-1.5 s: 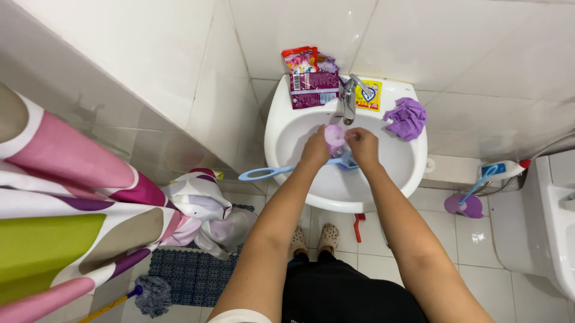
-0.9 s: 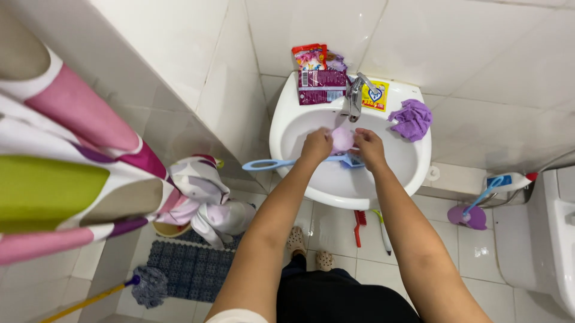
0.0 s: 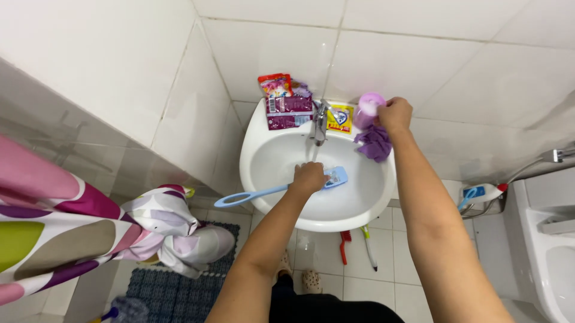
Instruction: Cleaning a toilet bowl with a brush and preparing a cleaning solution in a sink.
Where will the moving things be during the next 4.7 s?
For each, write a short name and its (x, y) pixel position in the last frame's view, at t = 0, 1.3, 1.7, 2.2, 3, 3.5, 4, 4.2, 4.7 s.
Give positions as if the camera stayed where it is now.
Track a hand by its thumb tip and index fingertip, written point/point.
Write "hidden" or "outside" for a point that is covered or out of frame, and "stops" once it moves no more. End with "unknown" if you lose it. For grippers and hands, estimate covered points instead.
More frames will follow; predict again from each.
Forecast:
purple plastic cup: (368, 109) (317, 112) stops
yellow bucket: (148, 238) (148, 238) (148, 238) (148, 238) (148, 238) (159, 235) (184, 246) (216, 249) (298, 277)
red water dipper: hidden (157, 233) (157, 233) (157, 233) (157, 233) (171, 234) (185, 248) (227, 253) (302, 265)
left hand: (329, 178)/(321, 174) (258, 190)/(260, 185) (165, 263)/(163, 258) (97, 298)/(98, 295) (151, 254)/(151, 254) (173, 239)/(174, 240) (187, 252)/(186, 252) (231, 262)/(230, 262) (286, 289)/(289, 278)
right hand: (382, 107)/(381, 108) (261, 187)/(254, 181) (161, 278)/(152, 276) (128, 297)/(122, 291) (165, 249)/(166, 245) (178, 238)/(181, 229) (203, 243)/(205, 238) (244, 244)/(247, 239) (327, 294)/(329, 291)

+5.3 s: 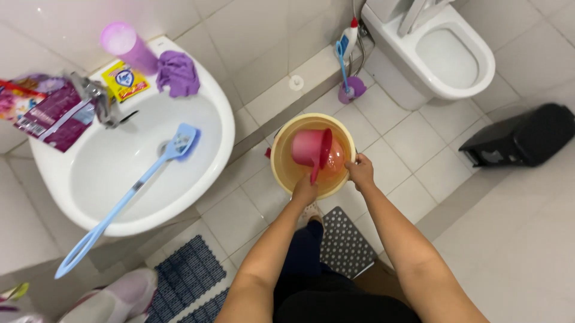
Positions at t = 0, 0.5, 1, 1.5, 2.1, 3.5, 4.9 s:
light blue long-handled brush: (137, 188) (137, 188) (137, 188) (137, 188) (137, 188) (298, 110) (316, 111)
yellow bucket: (313, 156) (349, 88) (342, 105) (336, 103) stops
red water dipper: (312, 150) (345, 81) (340, 99) (336, 100) (300, 71) (316, 123) (335, 95)
left hand: (314, 182)/(313, 175) (343, 127)/(342, 115) (344, 118)/(344, 120) (341, 124)/(341, 122) (332, 127)/(326, 119) (294, 144)/(288, 135) (312, 103)/(311, 104)
right hand: (346, 162)/(349, 161) (370, 108)/(371, 106) (355, 117)/(356, 118) (353, 128)/(353, 129) (327, 55)/(306, 67) (322, 134)/(333, 121) (341, 111)/(340, 110)

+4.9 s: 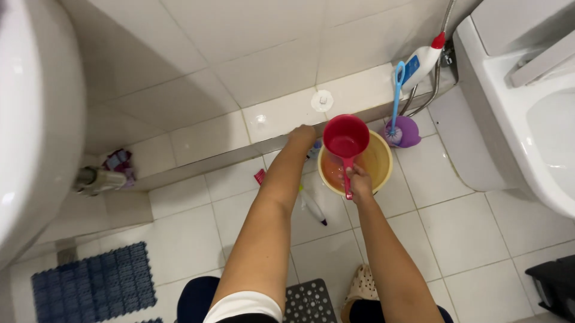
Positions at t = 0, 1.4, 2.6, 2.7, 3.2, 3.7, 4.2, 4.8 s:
light blue long-handled brush: (314, 148) outside hidden hidden hidden hidden hidden hidden
red water dipper: (346, 140) hidden outside stops
left hand: (309, 138)/(309, 138) outside outside outside outside outside outside outside
right hand: (348, 167)/(347, 163) outside outside outside outside outside outside outside

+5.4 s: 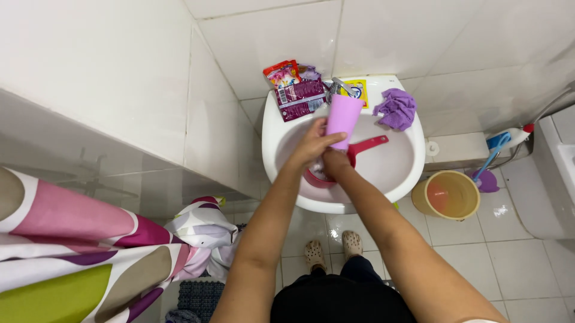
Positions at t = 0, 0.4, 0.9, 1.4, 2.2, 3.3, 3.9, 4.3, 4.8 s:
purple plastic cup: (342, 120) (388, 87) (388, 82) stops
white soap bar: (318, 169) hidden hidden hidden (344, 148) (349, 124) (333, 134) (343, 137) (355, 138)
left hand: (344, 134)/(331, 119) (400, 102)/(379, 83) (382, 109)/(368, 94) (333, 141)/(333, 140) (338, 134)/(334, 131) (353, 135)/(340, 124) (338, 129)/(328, 122) (349, 143)/(340, 134) (344, 137)/(332, 126)
right hand: (317, 158)/(316, 155) (335, 151)/(334, 148) (327, 155)/(325, 151) (335, 146)/(336, 145) (343, 128)/(336, 130) (348, 126)/(340, 129) (334, 132)/(331, 131) (348, 136)/(336, 133) (344, 141)/(332, 141)

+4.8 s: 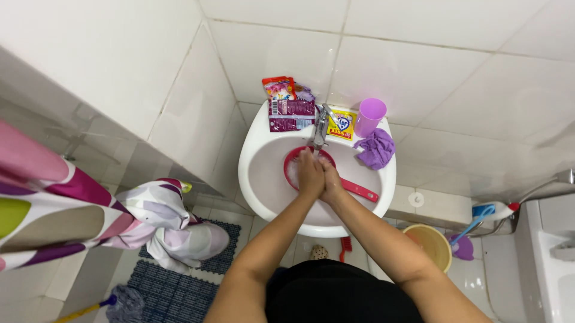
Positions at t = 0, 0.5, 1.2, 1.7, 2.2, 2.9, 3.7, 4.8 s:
white soap bar: (329, 162) (339, 166) (327, 162) (377, 160) (376, 156) (375, 149) stops
purple cloth: (376, 149) (376, 149) (376, 149) (415, 175) (366, 167) (341, 170) (323, 169) (332, 182)
left hand: (318, 157)/(310, 145) (336, 166)/(329, 151) (335, 165)/(333, 153) (372, 155)/(366, 145) (351, 163)/(354, 168) (350, 172)/(341, 169) (312, 146)/(311, 140) (330, 144)/(325, 146)
right hand: (319, 162)/(308, 159) (330, 156)/(318, 153) (340, 163)/(330, 163) (418, 174)/(423, 174) (374, 157)/(374, 150) (347, 157)/(341, 158) (341, 181)/(339, 177) (341, 187)/(343, 184)

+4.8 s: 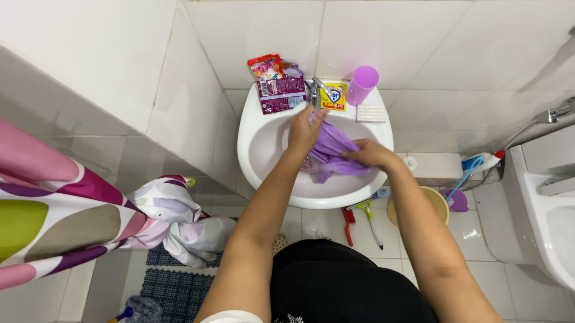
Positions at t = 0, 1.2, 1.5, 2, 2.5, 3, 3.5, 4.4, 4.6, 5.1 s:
purple cloth: (334, 151) (353, 146) (375, 119) (365, 138) (375, 135) (388, 128) (376, 143) (370, 138) (381, 139) (381, 139)
left hand: (327, 112)/(321, 115) (347, 125)/(341, 122) (367, 152)/(359, 128) (367, 130)/(365, 131) (363, 140)/(358, 116) (370, 137)/(366, 127) (375, 127)/(372, 124) (341, 130)/(337, 130) (308, 135)/(308, 135) (303, 135)/(308, 127)
right hand: (344, 155)/(344, 152) (347, 137)/(357, 126) (381, 108)/(375, 108) (373, 130)/(365, 130) (376, 128)/(369, 130) (408, 114)/(410, 110) (386, 131)/(376, 133) (378, 128)/(387, 119) (319, 144)/(314, 139) (321, 89)/(323, 91)

